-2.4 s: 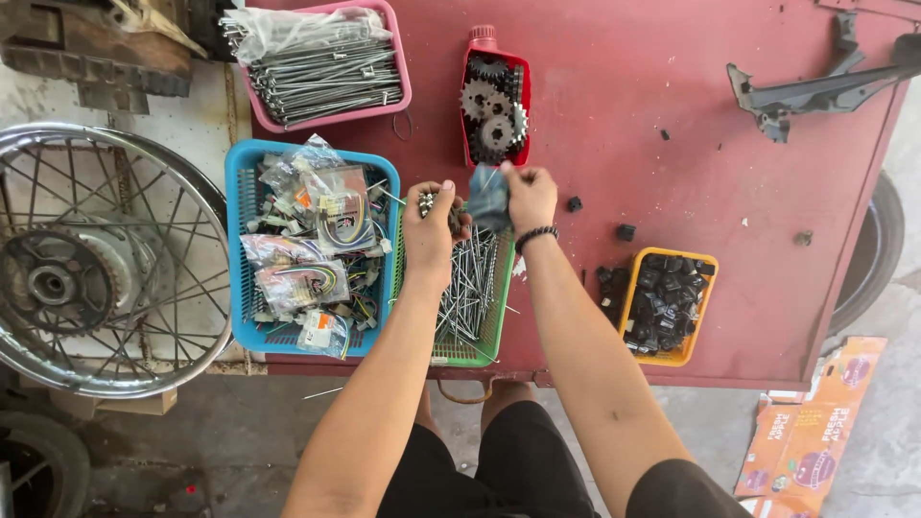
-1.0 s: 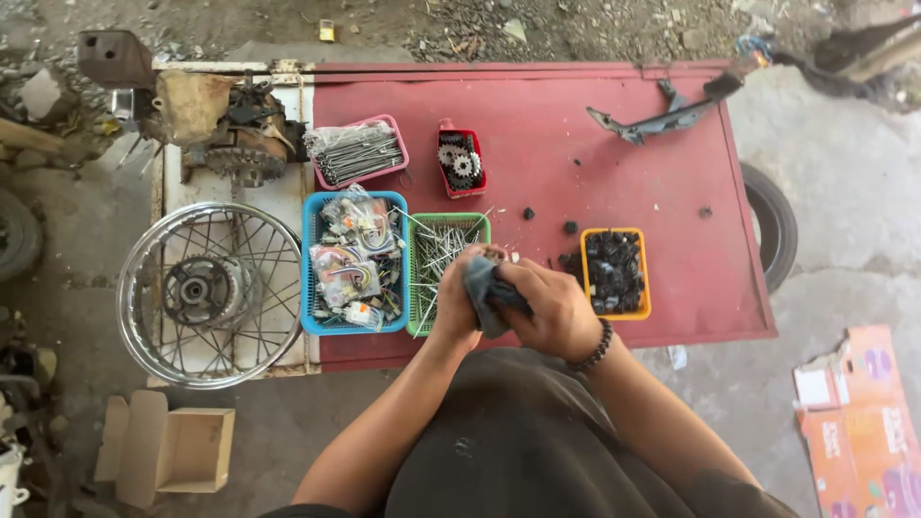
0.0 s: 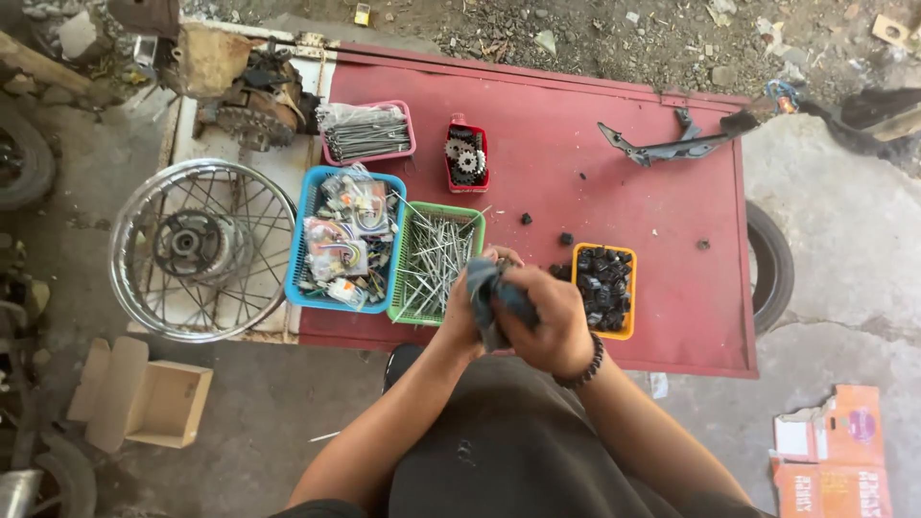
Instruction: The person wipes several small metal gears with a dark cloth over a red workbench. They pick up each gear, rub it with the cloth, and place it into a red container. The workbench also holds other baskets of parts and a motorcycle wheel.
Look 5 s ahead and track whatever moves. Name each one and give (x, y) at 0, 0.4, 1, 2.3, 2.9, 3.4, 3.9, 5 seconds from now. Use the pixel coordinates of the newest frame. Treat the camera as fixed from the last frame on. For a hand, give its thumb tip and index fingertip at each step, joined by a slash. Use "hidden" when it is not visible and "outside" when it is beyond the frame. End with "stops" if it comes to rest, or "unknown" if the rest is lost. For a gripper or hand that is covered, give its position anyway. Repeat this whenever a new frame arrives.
dark blue-grey cloth: (494, 299) (464, 291) (471, 288) (562, 293) (483, 290) (470, 275) (534, 296) (467, 303)
small brass-coloured gear: hidden hidden hidden (492, 284) hidden hidden hidden (398, 261)
small dark metal gear: hidden hidden hidden (512, 291) (456, 263) hidden hidden (425, 266)
left hand: (497, 252)/(525, 268) (454, 239)/(479, 252) (460, 261)/(466, 285) (515, 270)/(520, 255) (438, 230)/(466, 238) (465, 255)/(482, 274) (516, 267)/(532, 276) (421, 265)/(436, 239)
right hand: (492, 302)/(497, 279) (481, 288)/(480, 271) (487, 276)/(490, 260) (557, 293)/(559, 266) (460, 292)/(475, 270) (475, 275)/(482, 253) (542, 286)/(535, 269) (505, 288)/(487, 258)

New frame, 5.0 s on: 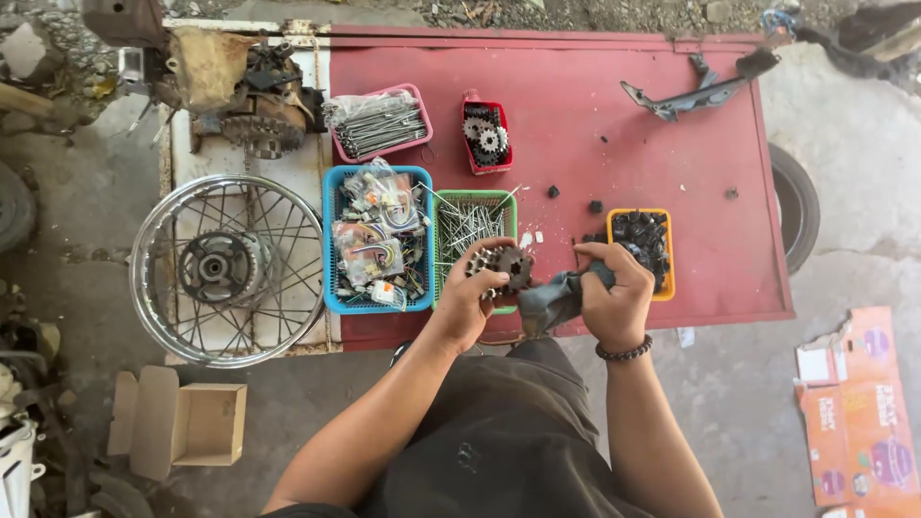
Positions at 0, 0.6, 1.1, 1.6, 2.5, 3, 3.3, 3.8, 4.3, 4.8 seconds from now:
dark blue-grey cloth: (555, 299) (526, 242) (497, 194) (522, 222) (597, 290) (655, 279) (657, 282) (564, 286) (542, 296) (585, 294)
small brass-coloured gear: (482, 268) (490, 210) (475, 193) (490, 223) hidden hidden hidden hidden hidden hidden
small dark metal gear: (512, 269) (527, 203) (485, 186) hidden hidden hidden hidden hidden hidden hidden
small brownish metal gear: (492, 269) (499, 209) (478, 192) (499, 217) (568, 238) (623, 255) (603, 257) (569, 262) (531, 266) (563, 265)
left hand: (512, 270)/(515, 237) (517, 200)/(509, 192) (491, 187)/(482, 181) (490, 206)/(499, 194) (561, 253)/(594, 260) (597, 244)/(623, 251) (603, 244)/(627, 248) (540, 246)/(564, 253) (514, 251)/(544, 255) (541, 247)/(572, 248)
right hand: (593, 278)/(572, 250) (533, 205)/(536, 205) (486, 175)/(494, 175) (505, 234)/(518, 208) (595, 297)/(606, 294) (649, 283)/(658, 294) (654, 307)/(650, 261) (563, 301)/(574, 277) (540, 316)/(545, 301) (588, 309)/(586, 297)

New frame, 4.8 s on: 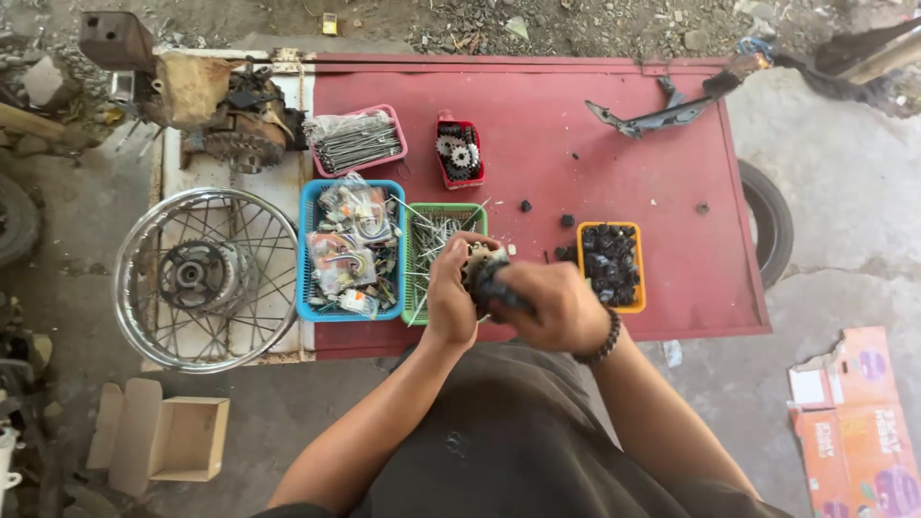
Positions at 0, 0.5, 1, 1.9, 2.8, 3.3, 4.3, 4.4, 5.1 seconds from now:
dark blue-grey cloth: (494, 286) (563, 312) (529, 271) (555, 261) (533, 251) (481, 260) (525, 277) (525, 264) (469, 263)
small brass-coloured gear: hidden hidden hidden (469, 260) hidden hidden (469, 244) (471, 238) (431, 253)
small brownish metal gear: (484, 262) (545, 273) (529, 270) (501, 264) hidden hidden (490, 246) (497, 240) hidden
left hand: (460, 243)/(493, 247) (530, 250)/(562, 255) (501, 245)/(529, 253) (490, 245)/(506, 231) (504, 244)/(535, 267) (467, 248)/(488, 276) (489, 233)/(497, 223) (494, 240)/(497, 220) (439, 243)/(435, 240)
right hand: (497, 301)/(494, 288) (560, 325)/(550, 310) (522, 275)/(528, 248) (542, 260)/(553, 242) (532, 269)/(544, 245) (480, 253)/(483, 241) (526, 273)/(521, 236) (513, 248)/(514, 221) (457, 240)/(460, 243)

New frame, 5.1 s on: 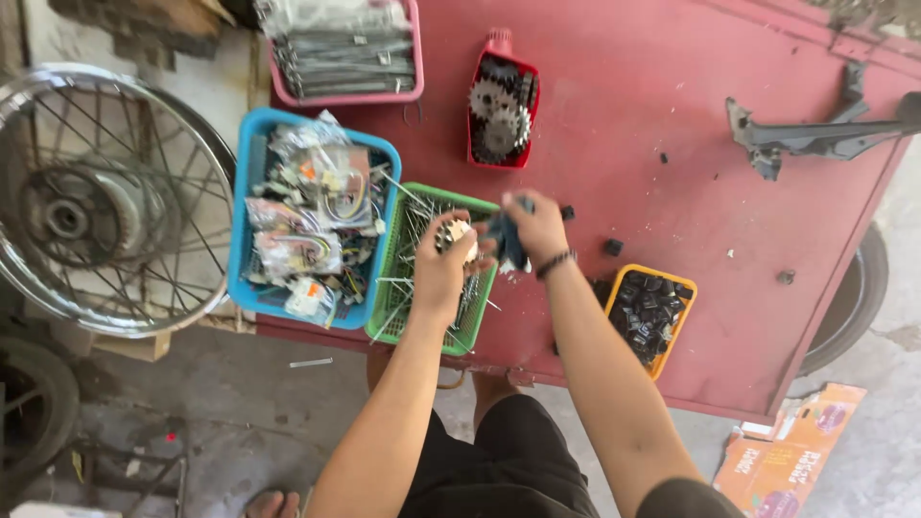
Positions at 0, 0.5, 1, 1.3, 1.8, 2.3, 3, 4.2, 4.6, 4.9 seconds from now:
dark blue-grey cloth: (508, 236) (574, 401) outside outside outside outside outside outside outside outside
small brass-coloured gear: (455, 240) (477, 381) (538, 467) outside outside outside hidden outside outside outside
small silver gear: hidden (458, 402) (511, 486) outside outside hidden hidden outside outside outside
left hand: (469, 232)/(466, 217) (444, 344)/(517, 342) outside (560, 517)/(600, 500) outside outside outside outside/(602, 493) outside (448, 496)/(527, 504)
right hand: (502, 199)/(504, 200) (567, 422)/(660, 382) outside outside outside outside outside outside outside outside

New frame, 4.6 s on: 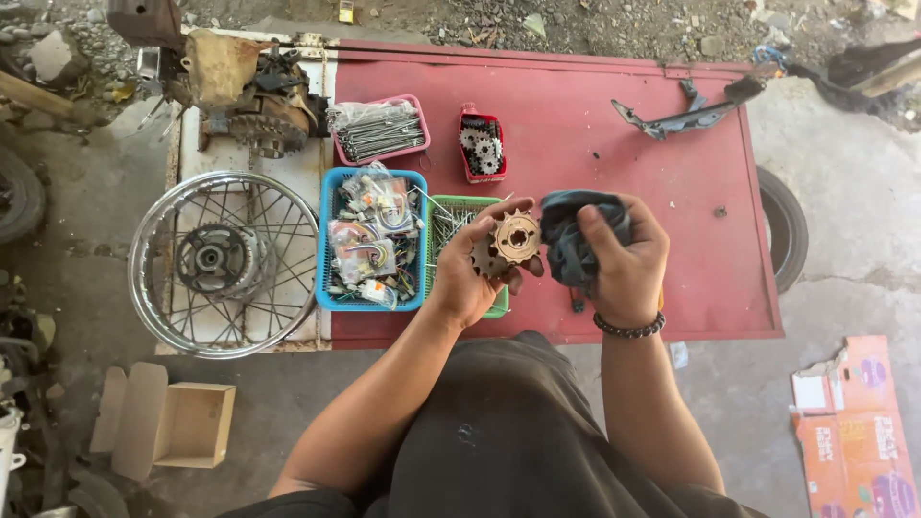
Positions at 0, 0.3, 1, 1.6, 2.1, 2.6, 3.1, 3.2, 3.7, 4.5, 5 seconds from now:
dark blue-grey cloth: (578, 236) (537, 220) (529, 266) (601, 271) (563, 255) (496, 247) (540, 252) (549, 247) (578, 268) (519, 268) (516, 254)
small brass-coloured gear: (517, 237) (486, 249) (522, 239) hidden hidden hidden hidden hidden hidden hidden hidden
left hand: (486, 220)/(524, 198) (470, 213)/(508, 217) (506, 217)/(535, 235) (576, 234)/(604, 247) (529, 223)/(554, 241) (482, 218)/(500, 242) (510, 239)/(526, 253) (516, 236)/(535, 251) (528, 242)/(557, 266) (493, 226)/(517, 233) (488, 236)/(503, 250)
right hand: (573, 208)/(582, 204) (538, 238)/(560, 196) (534, 287)/(523, 257) (610, 273)/(598, 256) (548, 273)/(564, 229) (480, 278)/(493, 231) (520, 269)/(542, 243) (528, 263)/(551, 233) (581, 292)/(583, 261) (503, 293)/(509, 268) (504, 259)/(514, 242)

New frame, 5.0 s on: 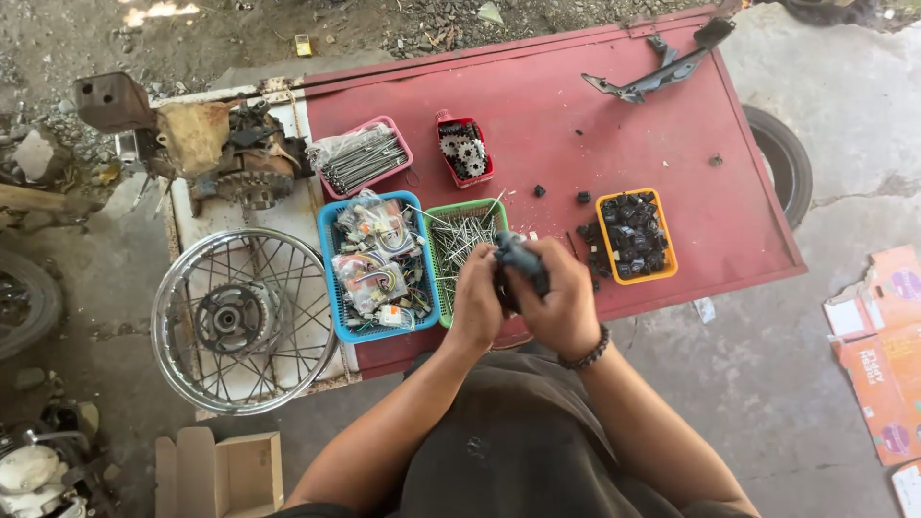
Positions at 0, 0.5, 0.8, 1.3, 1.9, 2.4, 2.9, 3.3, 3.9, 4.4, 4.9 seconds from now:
dark blue-grey cloth: (520, 266) (556, 257) (596, 247) (560, 268) (524, 260) (554, 274) (606, 261) (569, 235) (470, 240) (484, 231) (471, 238)
small brass-coloured gear: hidden hidden hidden hidden hidden hidden hidden (524, 247) (435, 246) (439, 240) (471, 208)
small silver gear: hidden hidden hidden hidden hidden hidden (609, 242) (560, 229) (454, 209) (446, 148) (446, 148)
left hand: (489, 251)/(507, 261) (522, 245)/(543, 261) (547, 237)/(569, 241) (521, 245)/(544, 258) (494, 254)/(516, 266) (519, 236)/(546, 239) (566, 227)/(588, 232) (540, 216)/(539, 221) (424, 231)/(433, 231) (424, 225)/(446, 219) (450, 191)/(485, 169)
right hand: (509, 273)/(516, 254) (550, 262)/(555, 242) (584, 258)/(581, 242) (556, 285)/(555, 269) (520, 258)/(525, 246) (542, 288)/(543, 268) (594, 280)/(591, 266) (549, 241)/(549, 228) (465, 219)/(469, 222) (492, 212)/(488, 212) (474, 255)/(468, 223)

